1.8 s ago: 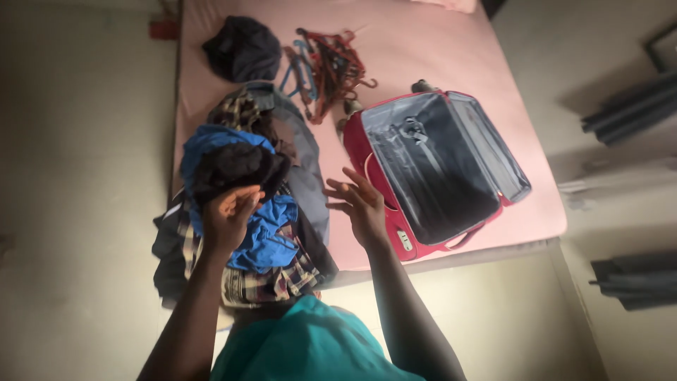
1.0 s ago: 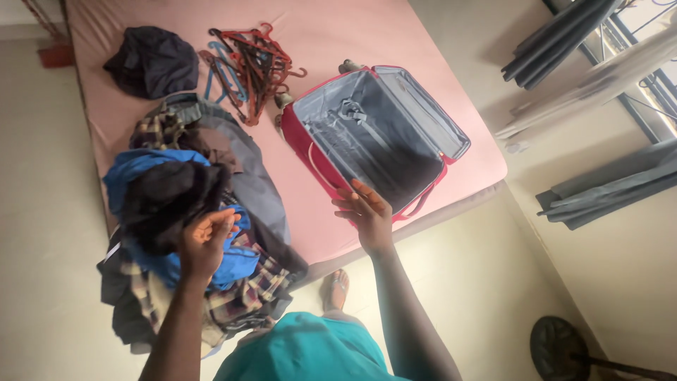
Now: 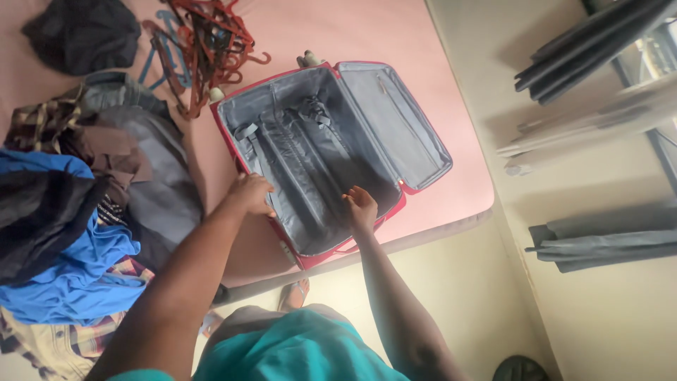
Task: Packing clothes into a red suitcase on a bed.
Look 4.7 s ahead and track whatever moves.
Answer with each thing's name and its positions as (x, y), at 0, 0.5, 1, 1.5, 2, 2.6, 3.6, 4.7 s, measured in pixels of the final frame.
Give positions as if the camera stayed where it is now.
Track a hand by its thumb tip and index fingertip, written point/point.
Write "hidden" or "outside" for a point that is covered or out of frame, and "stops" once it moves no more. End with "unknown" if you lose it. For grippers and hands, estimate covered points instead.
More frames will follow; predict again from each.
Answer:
red suitcase: (315, 161) (314, 157) (312, 153) (320, 139) (315, 125) (309, 131) (290, 154) (290, 145)
left hand: (272, 214)/(271, 190) (257, 187)/(254, 189) (245, 179)/(243, 170) (255, 170)/(252, 159) (297, 202)/(283, 189) (275, 212)/(253, 198) (242, 209)/(235, 207) (252, 193)/(243, 197)
right hand: (347, 195)/(353, 186) (313, 211)/(323, 205) (282, 246)/(285, 232) (305, 220)/(302, 210) (353, 199)/(352, 192) (360, 198)/(362, 197) (330, 224)/(347, 206) (337, 194)/(346, 194)

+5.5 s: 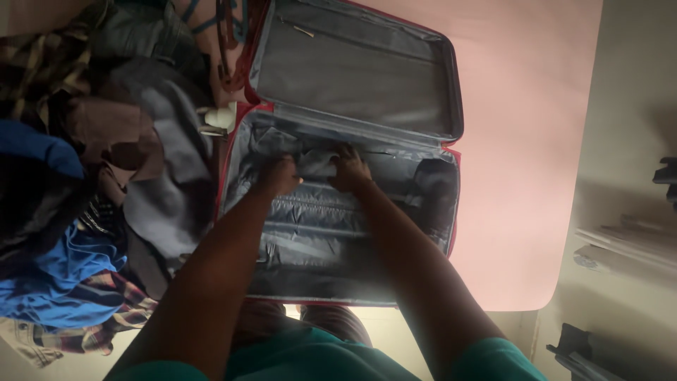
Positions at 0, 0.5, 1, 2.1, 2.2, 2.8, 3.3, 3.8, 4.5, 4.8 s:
left hand: (300, 181)/(286, 168) (307, 177)/(310, 174) (297, 191)/(295, 178) (313, 119)/(313, 113) (311, 104)/(314, 97) (307, 102)/(293, 75) (307, 105)/(296, 103) (297, 218)/(290, 213) (253, 232)/(256, 227) (267, 228)/(271, 227)
right hand: (329, 179)/(330, 161) (325, 193)/(322, 183) (421, 135)/(422, 132) (417, 134)/(429, 118) (417, 137)/(430, 121) (417, 137)/(429, 123) (418, 136)/(424, 124) (361, 187)/(362, 189) (311, 257)/(313, 249) (309, 267)/(305, 253)

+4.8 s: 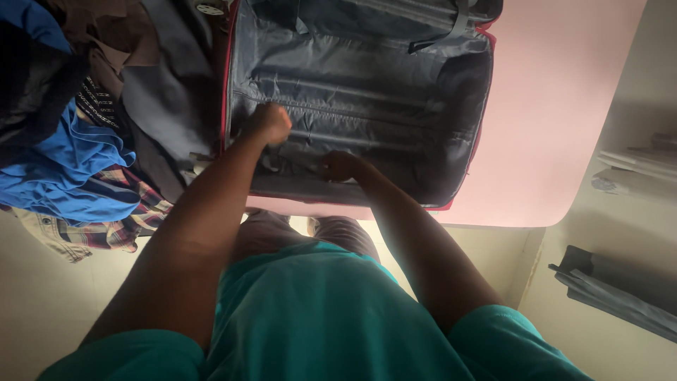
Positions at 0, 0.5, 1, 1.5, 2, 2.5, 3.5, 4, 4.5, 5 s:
left hand: (279, 131)/(282, 130) (304, 100)/(309, 94) (287, 114)/(308, 113) (312, 174)/(305, 171) (313, 232)/(297, 231) (304, 260)/(302, 247) (279, 216)/(269, 215) (285, 217)/(269, 215) (176, 210)/(171, 198) outside
right hand: (323, 180)/(318, 167) (342, 137)/(344, 133) (363, 149)/(360, 146) (376, 198)/(373, 197) (379, 241)/(377, 238) (386, 240)/(382, 238) (371, 232)/(385, 222) (366, 200)/(370, 186) (320, 175)/(326, 152) (145, 111)/(142, 94)

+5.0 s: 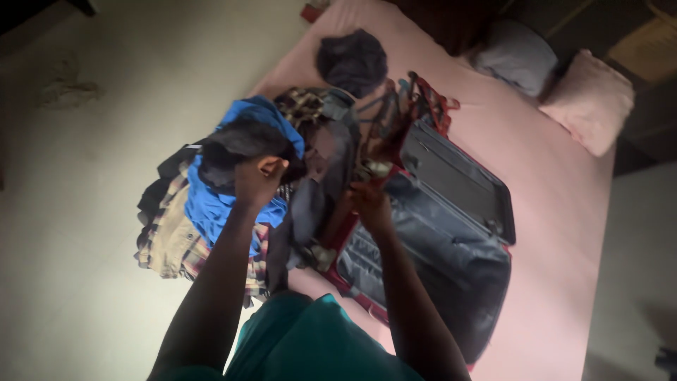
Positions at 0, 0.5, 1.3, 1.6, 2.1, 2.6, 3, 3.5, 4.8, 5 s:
black fabric cap: (243, 153) (255, 163) (334, 183) (377, 199) (409, 222) (465, 218) (540, 280) (532, 337) (507, 345) (507, 345)
left hand: (287, 162)/(282, 162) (232, 145)/(205, 121) (322, 148)/(310, 147) (370, 164)/(358, 155) (412, 182)/(417, 187) (486, 241)/(492, 207) (557, 305)/(561, 270) (575, 322)/(564, 311) (520, 339)/(534, 324) (486, 304)/(492, 282)
right hand: (352, 194)/(351, 187) (269, 164)/(287, 134) (384, 170)/(389, 172) (441, 191)/(446, 198) (486, 213)/(492, 215) (541, 264)/(507, 233) (588, 312)/(576, 292) (556, 374)/(560, 373) (516, 343)/(536, 350) (517, 328)/(531, 329)

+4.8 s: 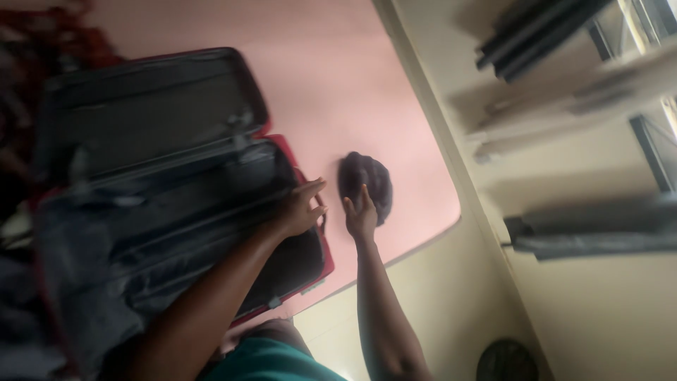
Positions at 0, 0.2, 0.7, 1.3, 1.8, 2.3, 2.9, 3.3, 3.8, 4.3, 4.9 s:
blue tank top: outside outside outside outside outside (25, 324) (94, 229) (139, 272) (104, 265) (90, 263) (65, 269)
left hand: (325, 210)/(324, 183) (253, 230)/(244, 201) outside outside outside outside outside outside/(7, 329) outside outside outside
right hand: (344, 199)/(364, 184) (313, 205)/(329, 187) (109, 254)/(113, 233) outside outside outside outside outside outside (17, 311)/(0, 281) outside

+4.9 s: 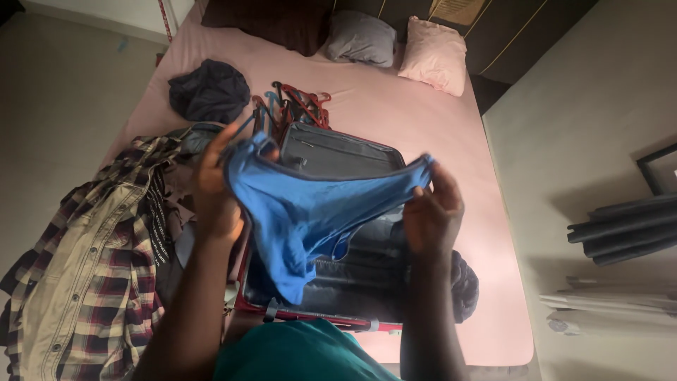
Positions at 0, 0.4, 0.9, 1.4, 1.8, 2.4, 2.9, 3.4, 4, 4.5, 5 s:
blue tank top: (312, 212) (323, 205) (323, 195) (317, 232) (307, 254) (317, 221) (330, 214) (325, 219) (332, 212) (336, 225) (324, 217)
left hand: (244, 163)/(232, 128) (193, 109)/(190, 109) (211, 113)/(211, 99) (187, 174)/(203, 179) (221, 170)/(232, 157) (363, 187)/(359, 145) (359, 168)/(374, 153) (304, 185)/(309, 176) (316, 136)/(317, 127) (271, 187)/(299, 198) (299, 196)/(304, 192)
right hand: (418, 191)/(432, 163) (473, 170)/(488, 166) (483, 153)/(497, 136) (455, 192)/(456, 180) (491, 202)/(476, 204) (394, 164)/(374, 144) (385, 183)/(399, 139) (366, 225)/(361, 212) (346, 240)/(348, 206) (408, 183)/(374, 180) (355, 208)/(344, 198)

